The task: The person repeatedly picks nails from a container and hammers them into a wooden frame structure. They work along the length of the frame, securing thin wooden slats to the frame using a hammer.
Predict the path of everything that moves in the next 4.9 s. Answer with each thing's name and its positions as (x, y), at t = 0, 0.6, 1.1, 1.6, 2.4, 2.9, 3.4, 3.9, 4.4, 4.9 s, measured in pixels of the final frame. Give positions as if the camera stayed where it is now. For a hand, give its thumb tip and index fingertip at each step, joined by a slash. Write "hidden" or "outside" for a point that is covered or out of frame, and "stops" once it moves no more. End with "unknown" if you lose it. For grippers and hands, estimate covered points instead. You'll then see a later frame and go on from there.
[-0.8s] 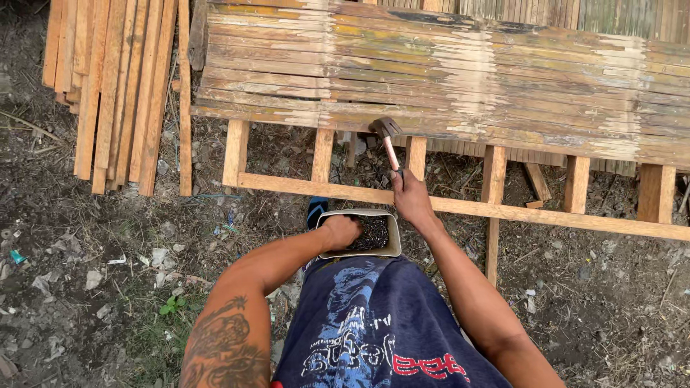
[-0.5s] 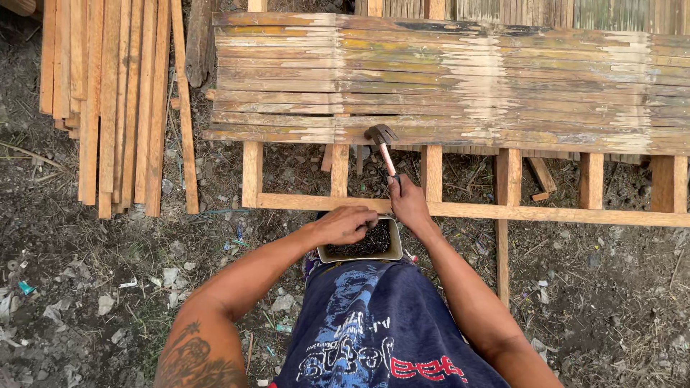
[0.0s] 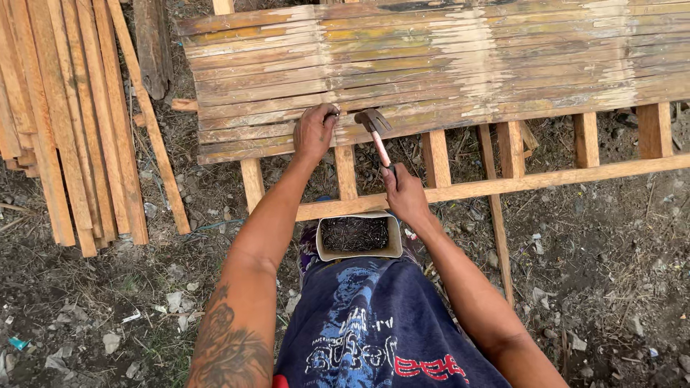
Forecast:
claw hammer with pink and black handle: (379, 145) (387, 134) (373, 140) (386, 148) (380, 134) (374, 124) (365, 128) (340, 143) (302, 77) (286, 126)
left hand: (335, 120)/(334, 114) (319, 120)/(321, 108) (323, 136)/(309, 119) (327, 139)/(309, 122) (317, 131)/(302, 111) (318, 131)/(306, 109) (339, 251)/(337, 252) (327, 240)/(334, 236) (255, 103)/(252, 101) (257, 113)/(254, 110)
right hand: (385, 171)/(393, 177) (380, 155)/(383, 154) (374, 162)/(378, 172) (385, 170)/(389, 179) (371, 151)/(373, 150) (374, 147)/(380, 152) (371, 150)/(379, 154) (348, 165)/(353, 172) (313, 107)/(314, 117) (296, 131)/(307, 146)

